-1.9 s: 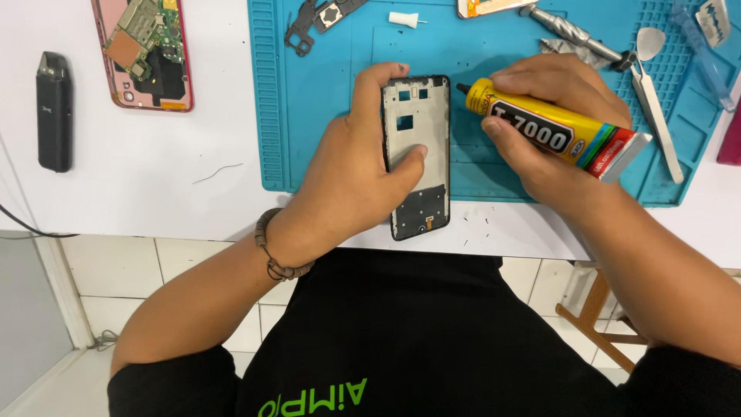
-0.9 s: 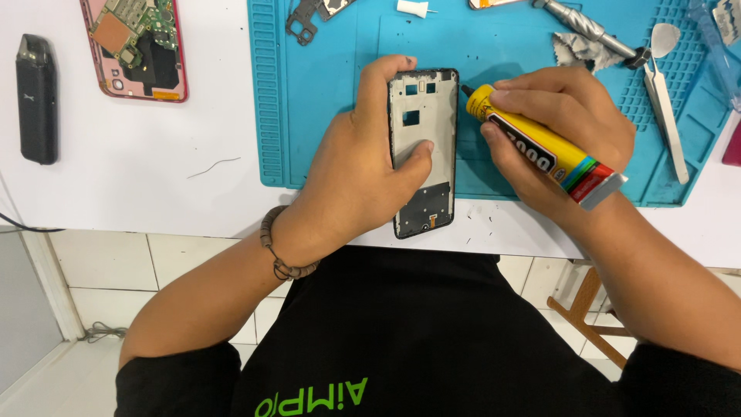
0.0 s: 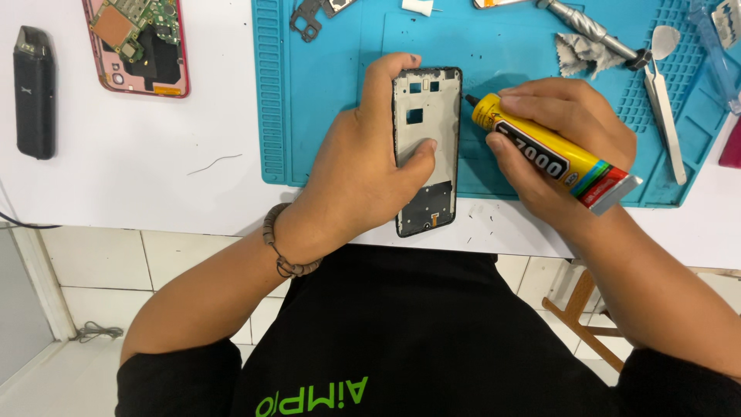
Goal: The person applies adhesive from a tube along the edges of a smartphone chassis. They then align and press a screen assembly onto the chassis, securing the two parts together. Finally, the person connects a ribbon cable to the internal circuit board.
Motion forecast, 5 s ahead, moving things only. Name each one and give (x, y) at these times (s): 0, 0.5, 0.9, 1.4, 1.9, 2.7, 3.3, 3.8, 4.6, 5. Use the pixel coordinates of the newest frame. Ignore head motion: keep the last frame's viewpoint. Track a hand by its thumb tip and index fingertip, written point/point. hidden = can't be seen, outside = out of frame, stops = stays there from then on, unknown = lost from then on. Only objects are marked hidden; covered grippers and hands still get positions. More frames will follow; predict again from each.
yellow T-7000 glue tube: (551, 153) (548, 158) (547, 165) (543, 177) (539, 190) (531, 218) (537, 221) (537, 226) (529, 248) (522, 258)
right hand: (488, 128)/(508, 103) (487, 133)/(502, 112) (485, 138)/(501, 121) (485, 151)/(498, 134) (483, 165)/(496, 149) (481, 192)/(491, 176) (483, 198)/(495, 177) (484, 202)/(492, 185) (482, 222)/(491, 207) (479, 232)/(490, 217)

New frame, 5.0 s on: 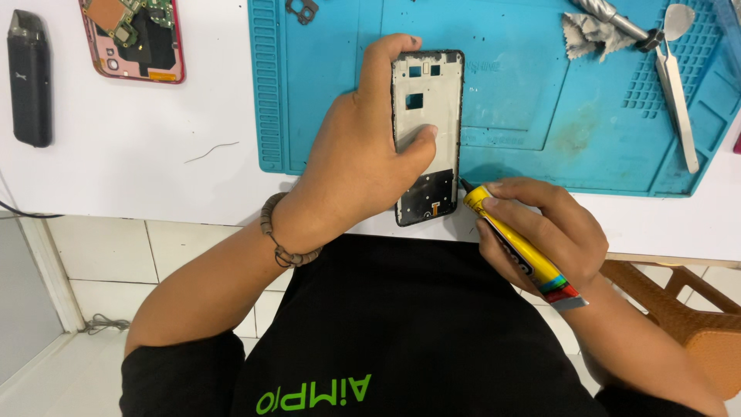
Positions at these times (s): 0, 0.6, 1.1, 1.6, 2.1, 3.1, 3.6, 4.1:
smartphone chassis frame: (427, 137) (428, 137) (430, 108) (421, 52) (417, 48) (420, 53) stops
yellow T-7000 glue tube: (523, 247) (521, 256) (590, 223) (567, 157) (561, 152) (555, 168) (554, 174) (556, 179)
left hand: (429, 130)/(416, 50) (432, 131)/(416, 50) (432, 103)/(419, 16) (417, 33)/outside (419, 34)/outside (418, 38)/outside stops
right hand: (479, 221)/(490, 204) (480, 230)/(489, 214) (522, 198)/(553, 174) (484, 133)/(509, 109) (485, 135)/(503, 108) (483, 143)/(496, 129) (484, 147)/(495, 136) (485, 153)/(496, 141)

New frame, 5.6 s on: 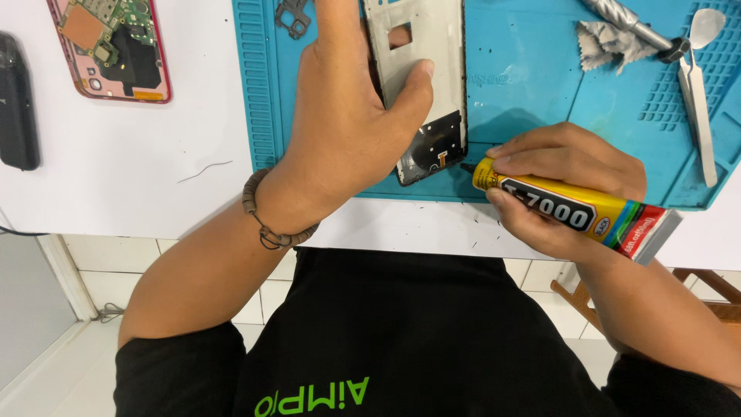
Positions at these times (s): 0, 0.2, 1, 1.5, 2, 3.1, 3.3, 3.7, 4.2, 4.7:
smartphone chassis frame: (423, 81) (422, 81) (423, 81) (435, 74) (499, 165) (467, 160) stops
yellow T-7000 glue tube: (572, 207) (569, 206) (576, 203) (736, 149) outside outside (651, 54) (628, 71) (564, 91) (564, 102)
small white glue cap: hidden hidden hidden hidden outside outside (494, 28) (497, 37) (485, 50) (491, 72)
left hand: (419, 66)/outside (422, 65)/outside (423, 65)/(386, 5) (448, 80)/outside (484, 163)/(586, 111) outside (507, 32)/(499, 24) (508, 41)/(504, 26) (493, 56)/(493, 46) (503, 80)/(495, 74)
right hand: (481, 188)/(499, 166) (478, 189)/(496, 166) (486, 183)/(498, 164) (661, 138)/(716, 90) outside (675, 20)/outside (580, 85)/outside (562, 103)/(628, 11) (531, 126)/(547, 45) (530, 134)/(545, 56)

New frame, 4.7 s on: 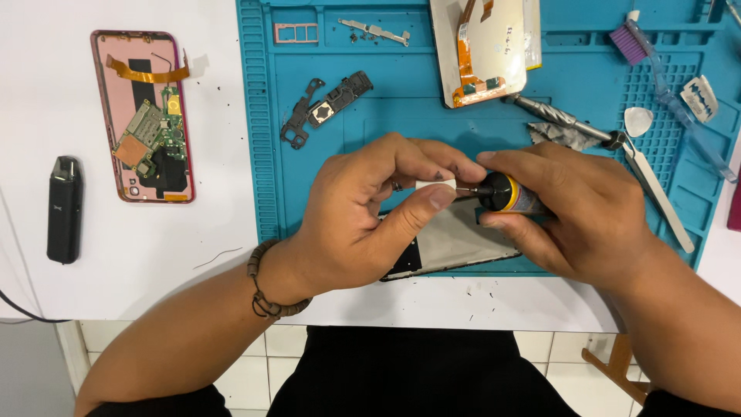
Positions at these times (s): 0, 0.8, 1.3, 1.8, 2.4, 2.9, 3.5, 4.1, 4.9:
smartphone chassis frame: (452, 239) (452, 239) (452, 239) (452, 239) (452, 239) (445, 238) (473, 207) (457, 170) (387, 125)
yellow T-7000 glue tube: (513, 195) (507, 223) (507, 234) (712, 43) outside stops
small white glue cap: (435, 186) (454, 204) (458, 209) outside outside stops
screen assembly with orange ribbon cable: (478, 46) (478, 46) (478, 46) (478, 46) (466, 18) (488, 5) (655, 35) (689, 35) (571, 111)
left hand: (444, 193)/(440, 186) (478, 256)/(462, 149) (476, 243)/(455, 229) (414, 339)/(394, 234) (404, 315)/(378, 243) (398, 301)/(380, 248) (468, 291)/(499, 156) (480, 227)/(446, 44) (370, 195)/(364, 21)
right hand: (487, 222)/(491, 160) (475, 240)/(484, 175) (470, 240)/(470, 174) (653, 39)/outside (431, 92)/outside (479, 82)/outside (712, 75)/outside outside (545, 250)/(597, 128)

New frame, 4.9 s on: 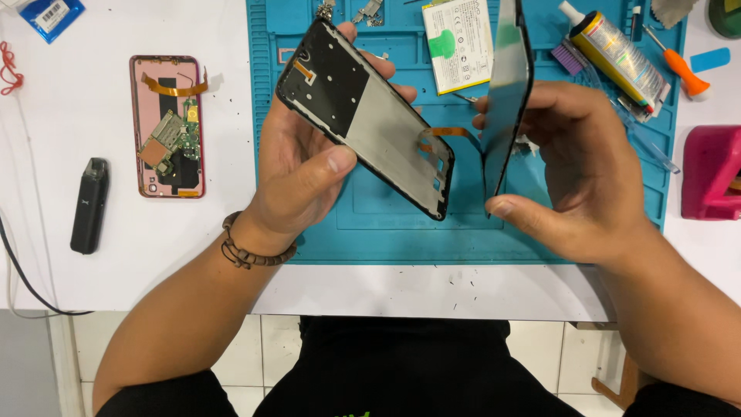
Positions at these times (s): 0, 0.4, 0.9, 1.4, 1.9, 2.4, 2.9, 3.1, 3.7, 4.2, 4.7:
smartphone chassis frame: (368, 119) (362, 117) (350, 151) (345, 149) (339, 148) (348, 140) (355, 124) (356, 127) (353, 133) (357, 137) (356, 140)
screen assembly with orange ribbon cable: (507, 98) (497, 100) (544, 100) (531, 99) (508, 103) (546, 104) (538, 112) (538, 112) (548, 121) (550, 141) (549, 179)
left hand: (346, 151)/(346, 33) (339, 153)/(337, 35) (306, 154)/(376, 62) (300, 149)/(372, 59) (287, 144)/(373, 56) (304, 147)/(369, 53) (318, 145)/(335, 38) (314, 148)/(334, 39) (299, 147)/(342, 40) (297, 146)/(347, 44) (290, 135)/(354, 51)
right hand: (494, 207)/(522, 105) (487, 209)/(517, 110) (508, 198)/(531, 106) (504, 191)/(515, 100) (491, 191)/(503, 108) (515, 203)/(526, 99) (495, 219)/(534, 99) (487, 220)/(534, 99) (482, 230)/(531, 100) (471, 233)/(516, 108) (461, 233)/(491, 160)

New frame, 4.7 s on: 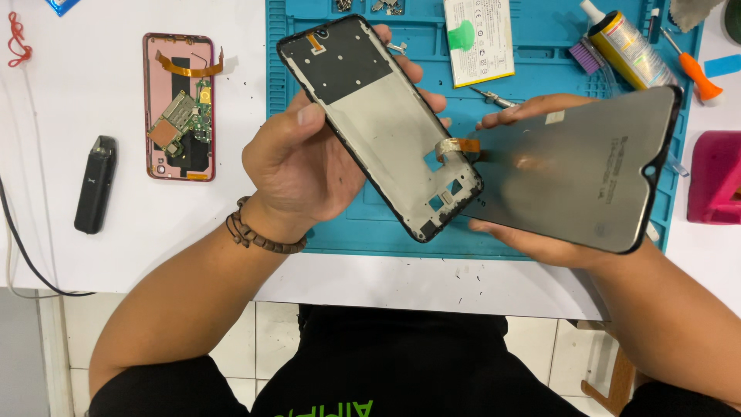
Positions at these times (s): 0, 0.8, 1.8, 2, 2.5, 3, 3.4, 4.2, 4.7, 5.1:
smartphone chassis frame: (380, 126) (388, 140) (374, 119) (373, 116) (383, 131) (387, 139) (383, 139) (392, 148) stops
screen assembly with orange ribbon cable: (577, 170) (541, 210) (531, 163) (521, 160) (577, 134) (540, 174) (513, 187) (498, 211) (513, 205) (510, 219)
left hand: (320, 115)/(385, 36) (329, 104)/(416, 55) (321, 128)/(373, 19) (324, 131)/(366, 13) (337, 115)/(397, 40) (337, 118)/(409, 52) (322, 116)/(405, 47) (341, 108)/(422, 86) (343, 123)/(412, 58) (341, 112)/(409, 87)
right hand: (480, 224)/(516, 151) (474, 228)/(504, 148) (470, 235)/(507, 147) (469, 239)/(535, 149) (499, 237)/(534, 110) (474, 256)/(509, 134) (465, 249)/(478, 176) (469, 246)/(507, 178) (464, 253)/(496, 179) (466, 253)/(482, 178)

